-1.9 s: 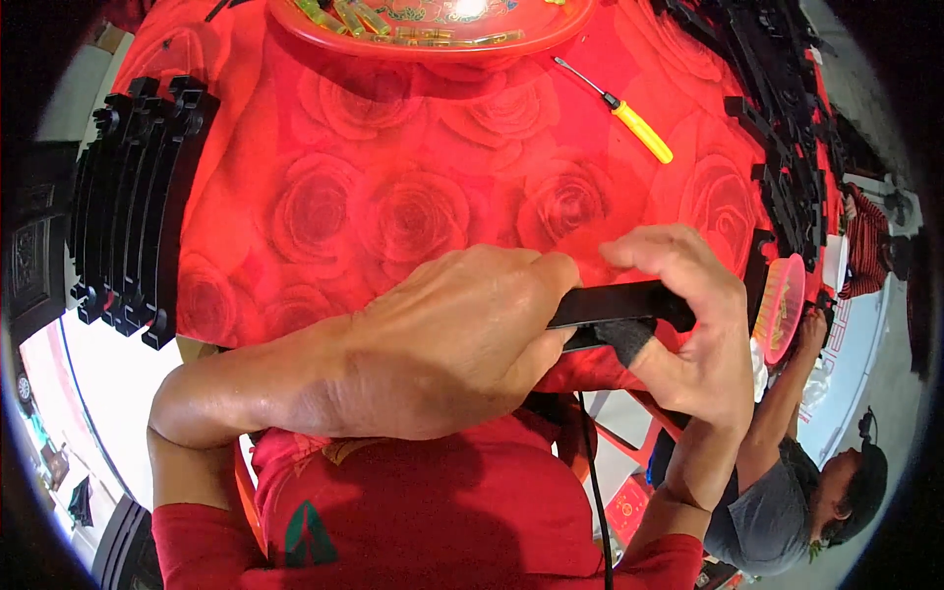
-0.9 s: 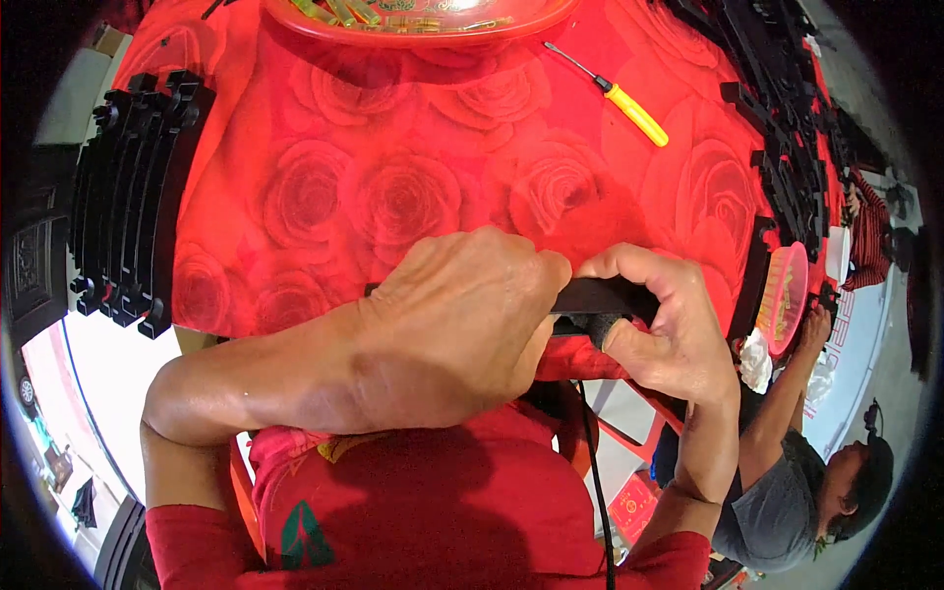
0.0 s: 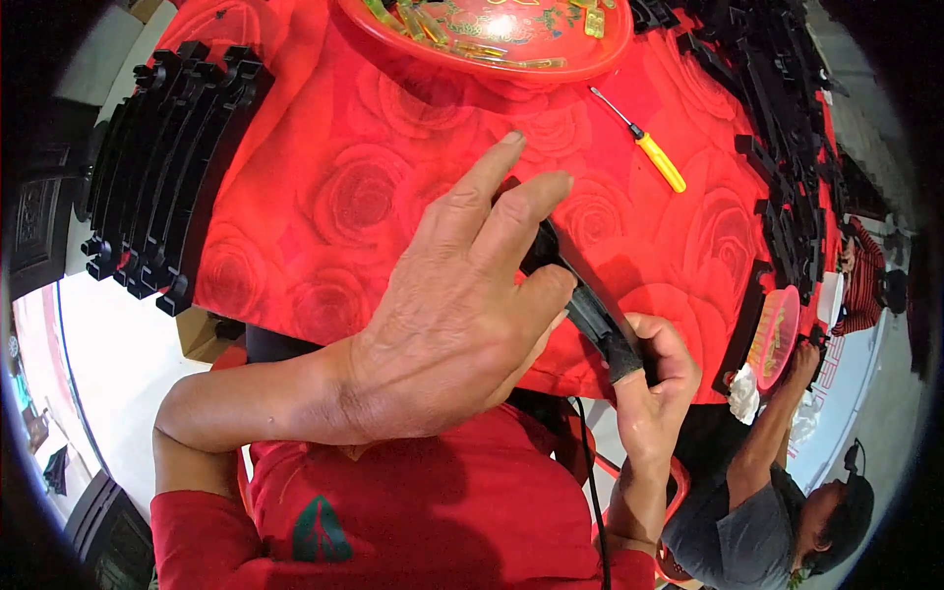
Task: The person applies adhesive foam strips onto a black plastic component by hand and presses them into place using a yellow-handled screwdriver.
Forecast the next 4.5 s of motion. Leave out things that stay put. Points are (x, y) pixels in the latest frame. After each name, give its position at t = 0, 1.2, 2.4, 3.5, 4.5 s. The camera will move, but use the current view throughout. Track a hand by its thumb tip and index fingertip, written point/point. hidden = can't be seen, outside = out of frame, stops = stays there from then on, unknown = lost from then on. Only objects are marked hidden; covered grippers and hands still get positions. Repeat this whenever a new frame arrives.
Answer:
black plastic component: (575, 277) (578, 324) (604, 296) (622, 266) (617, 287)
left hand: (534, 314)/(548, 278) (541, 312)/(559, 270) (582, 322)/(559, 299) (588, 288)/(564, 273) (594, 312)/(573, 288)
right hand: (612, 348)/(617, 328) (602, 350)/(596, 323) (616, 353)/(627, 307) (626, 301)/(635, 273) (643, 302)/(681, 238)

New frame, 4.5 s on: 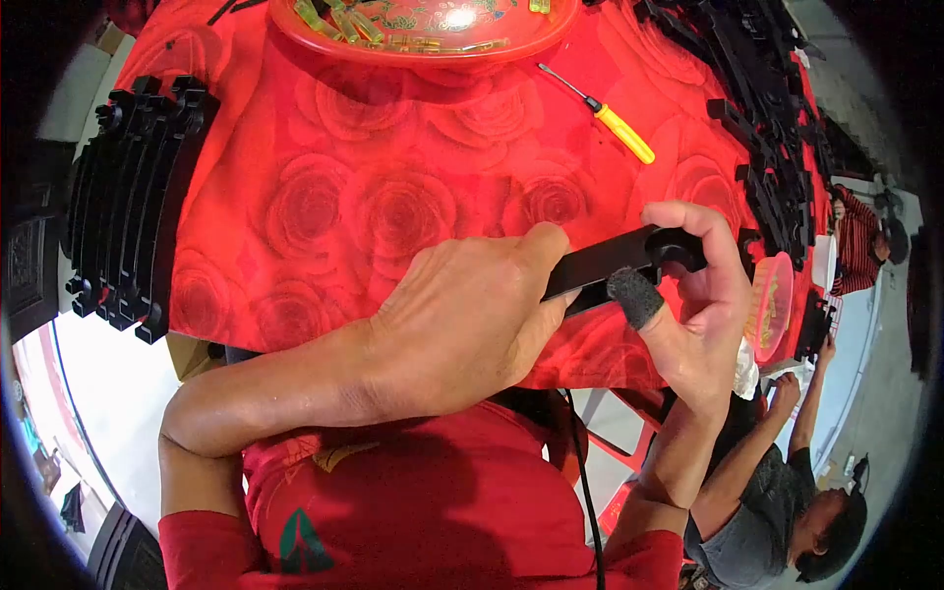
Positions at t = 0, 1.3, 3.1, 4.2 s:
left hand: (561, 299)/(537, 276) (547, 312)/(558, 275) (548, 303)/(558, 274) (563, 299)/(549, 277)
right hand: (612, 284)/(650, 211) (672, 279)/(721, 213) (610, 298)/(605, 282) (671, 282)/(683, 220)

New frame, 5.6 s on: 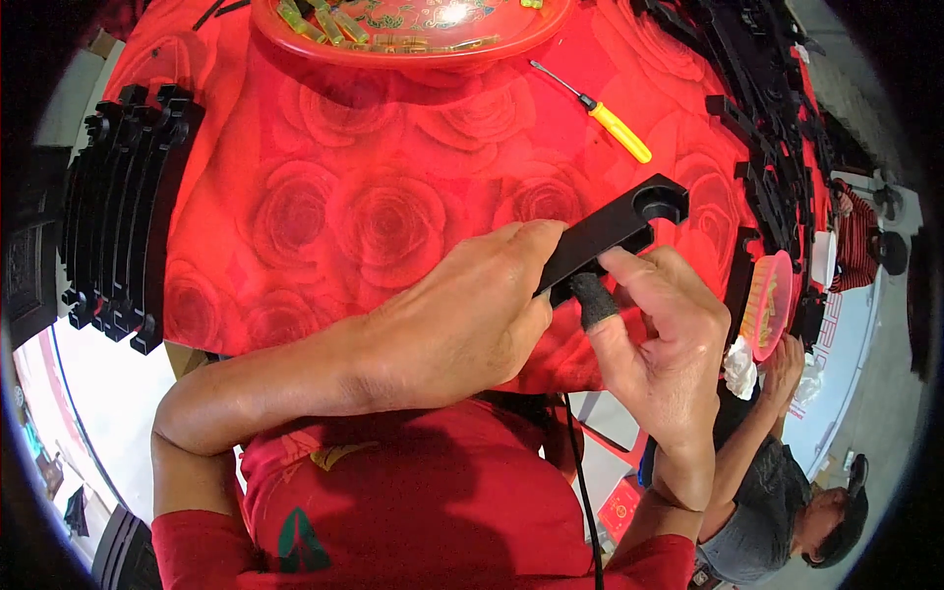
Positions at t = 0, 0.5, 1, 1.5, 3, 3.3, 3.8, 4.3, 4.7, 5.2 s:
black plastic component: (578, 248) (584, 248) (572, 255) (568, 273) (559, 289) (555, 294) (561, 290) (556, 292) stops
left hand: (534, 297)/(566, 247) (539, 296)/(562, 231) (540, 295)/(534, 275) (540, 303)/(521, 297) (527, 317)/(514, 303) (516, 322)/(509, 307) (516, 315)/(516, 286) (514, 306)/(515, 286) (517, 309)/(517, 287) (510, 304)/(521, 281)
right hand: (599, 303)/(607, 252) (603, 302)/(610, 280) (592, 293)/(596, 277) (602, 312)/(591, 290) (608, 305)/(588, 264) (601, 309)/(583, 271) (587, 319)/(572, 282) (587, 314)/(572, 283) (584, 316)/(571, 278) (576, 318)/(564, 279)

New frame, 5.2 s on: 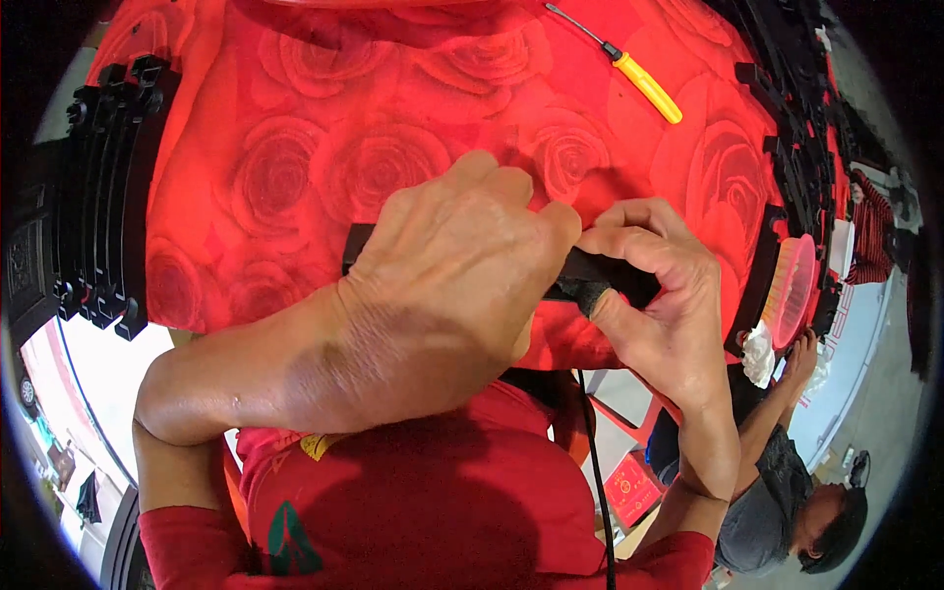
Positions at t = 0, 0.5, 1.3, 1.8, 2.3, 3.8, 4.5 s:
black plastic component: (578, 270) (579, 259) (563, 252) (572, 254) (563, 250) stops
yellow-handled screwdriver: (624, 62) (624, 62) (624, 62) (631, 67) (681, 294) (641, 243) (653, 263)
left hand: (523, 275)/(535, 249) (526, 248)/(540, 232) (512, 291)/(533, 272) (511, 289)/(532, 273) (510, 298)/(531, 274) (506, 313)/(526, 285) (503, 311)/(523, 276)
right hand: (596, 294)/(584, 249) (596, 278)/(586, 233) (602, 277)/(589, 235) (646, 95)/(652, 68) (637, 297)/(667, 284) (704, 333)/(655, 332) (577, 323)/(618, 326)

